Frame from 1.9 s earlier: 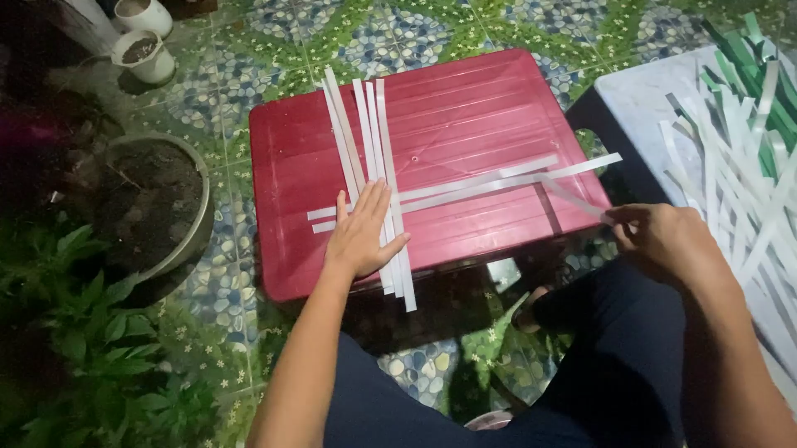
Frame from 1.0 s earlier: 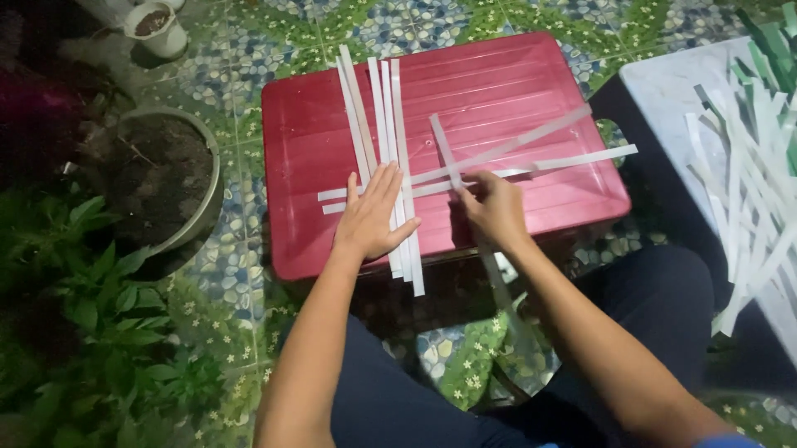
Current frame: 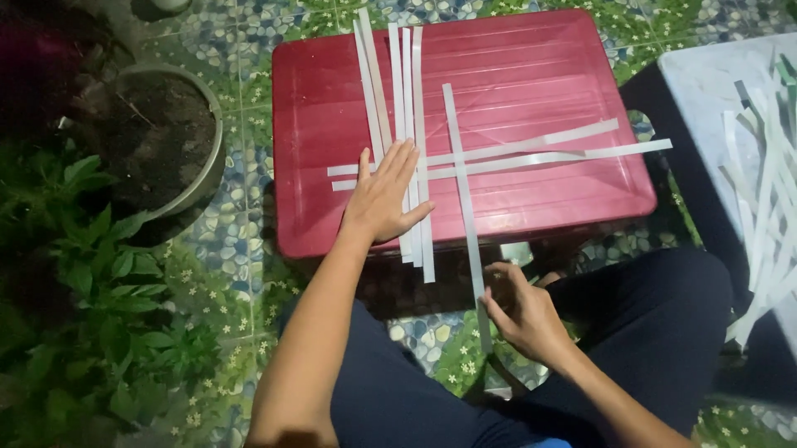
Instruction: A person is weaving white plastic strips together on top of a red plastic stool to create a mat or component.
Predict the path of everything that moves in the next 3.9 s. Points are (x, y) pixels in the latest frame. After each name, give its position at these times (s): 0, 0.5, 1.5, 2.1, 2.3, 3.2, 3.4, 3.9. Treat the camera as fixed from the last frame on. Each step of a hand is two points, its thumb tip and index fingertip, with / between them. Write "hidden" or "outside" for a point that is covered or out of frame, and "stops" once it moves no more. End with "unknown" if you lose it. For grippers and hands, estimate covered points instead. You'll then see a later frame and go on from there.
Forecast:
white plastic strip: (470, 224) (439, 151) (430, 142) stops
left hand: (434, 206)/(418, 150) (437, 206)/(420, 150) (430, 204)/(421, 150) (432, 197)/(421, 151) (406, 176)/(401, 151) (414, 184)/(407, 151) (398, 174)/(402, 149) (390, 172)/(400, 151)
right hand: (486, 298)/(487, 269) (446, 202)/(441, 181) (421, 250)/(428, 176) (422, 238)/(425, 160) (425, 187)/(421, 155) (423, 177)/(414, 159) (418, 198)/(412, 177) (388, 266)/(378, 274)

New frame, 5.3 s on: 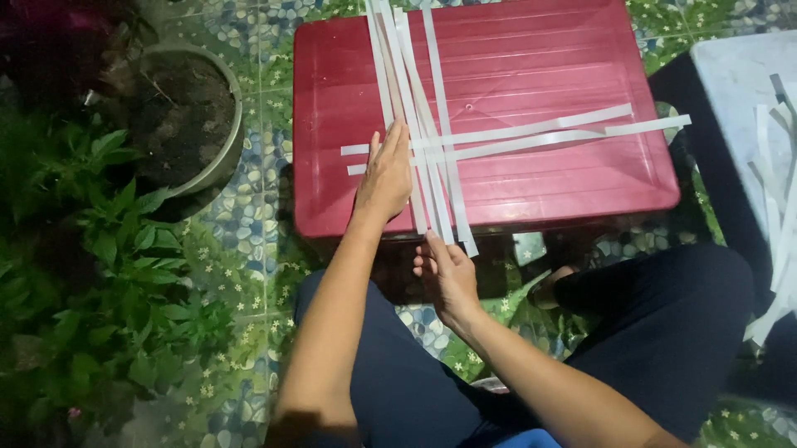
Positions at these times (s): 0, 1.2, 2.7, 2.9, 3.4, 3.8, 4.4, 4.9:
left hand: (400, 161)/(405, 128) (384, 159)/(384, 125) (389, 157)/(394, 136) stops
right hand: (428, 232)/(426, 246) (451, 246)/(439, 250) (445, 238)/(466, 237) (451, 236)/(459, 240) (447, 239)/(468, 232) (446, 241)/(465, 228) (446, 238)/(459, 225) (465, 237)/(468, 238)

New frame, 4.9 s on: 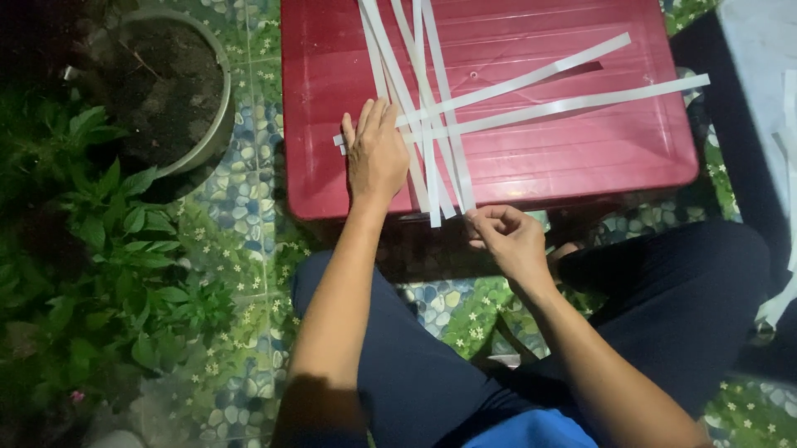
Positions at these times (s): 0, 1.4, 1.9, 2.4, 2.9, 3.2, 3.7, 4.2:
right hand: (471, 215)/(474, 215) (439, 240)/(437, 265) (432, 240)/(449, 201) (452, 234)/(448, 208) (459, 231)/(458, 211) (454, 228)/(450, 211) (436, 222)/(431, 213) (449, 221)/(453, 195)

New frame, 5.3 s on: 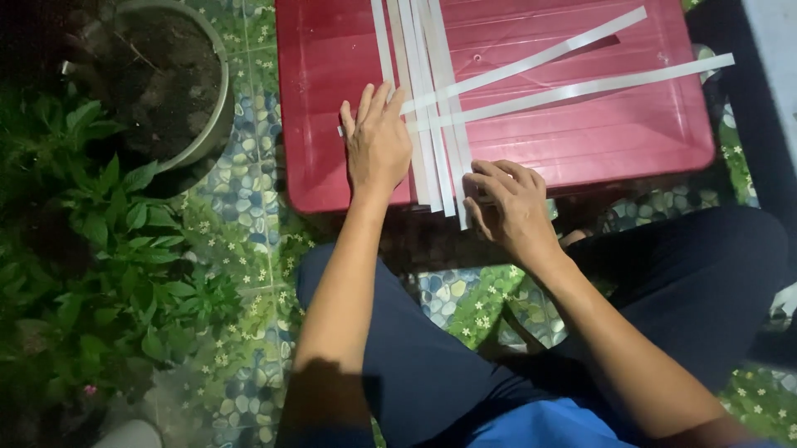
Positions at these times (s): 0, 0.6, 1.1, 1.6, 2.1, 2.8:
white plastic cross strip: (496, 75) (496, 75) (496, 75) (508, 72) (526, 80) (529, 77)
long white plastic cross strip: (538, 97) (538, 97) (538, 97) (544, 98) (542, 88) (551, 81)
right hand: (470, 200)/(469, 178) (470, 210)/(464, 189) (472, 164)/(473, 135) (465, 125)/(458, 87) stops

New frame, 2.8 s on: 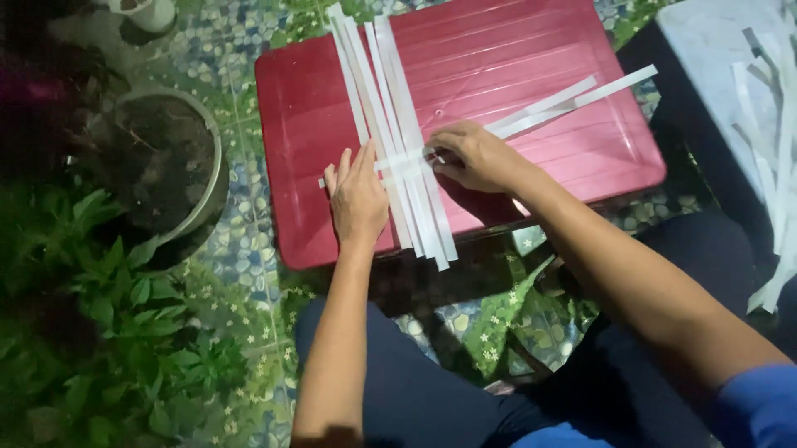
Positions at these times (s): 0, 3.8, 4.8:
white plastic strip: hidden (534, 277) (476, 119)
white plastic cross strip: (486, 129) (496, 178) (496, 178)
long white plastic cross strip: (504, 132) (523, 145) (523, 145)
left hand: (368, 172)/(372, 142) (526, 297)/(534, 316) (397, 175)/(354, 144)
right hand: (434, 171)/(426, 147) (544, 399)/(506, 363) (459, 137)/(458, 125)

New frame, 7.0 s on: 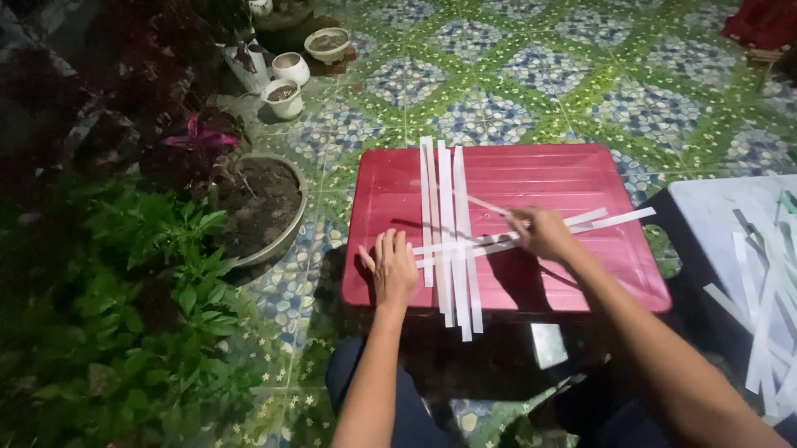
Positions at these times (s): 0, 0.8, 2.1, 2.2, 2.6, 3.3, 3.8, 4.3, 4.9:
white plastic strip: (548, 233) (584, 235) (545, 273) (536, 270) (490, 312) (487, 326) stops
left hand: (408, 246)/(403, 234) (463, 240)/(466, 225) (448, 238)/(450, 220) (448, 240)/(450, 219) (447, 239)/(449, 219) (443, 237)/(445, 211) (440, 237)/(441, 209) (439, 238)/(440, 215) (439, 239)/(436, 216)
right hand: (506, 228)/(504, 221) (551, 224)/(552, 226) (535, 273)/(534, 261) (526, 278)/(527, 261) (487, 322)/(492, 324) (473, 326)/(474, 334) (467, 323)/(473, 337) (468, 326)/(471, 339) (461, 325)/(469, 340)

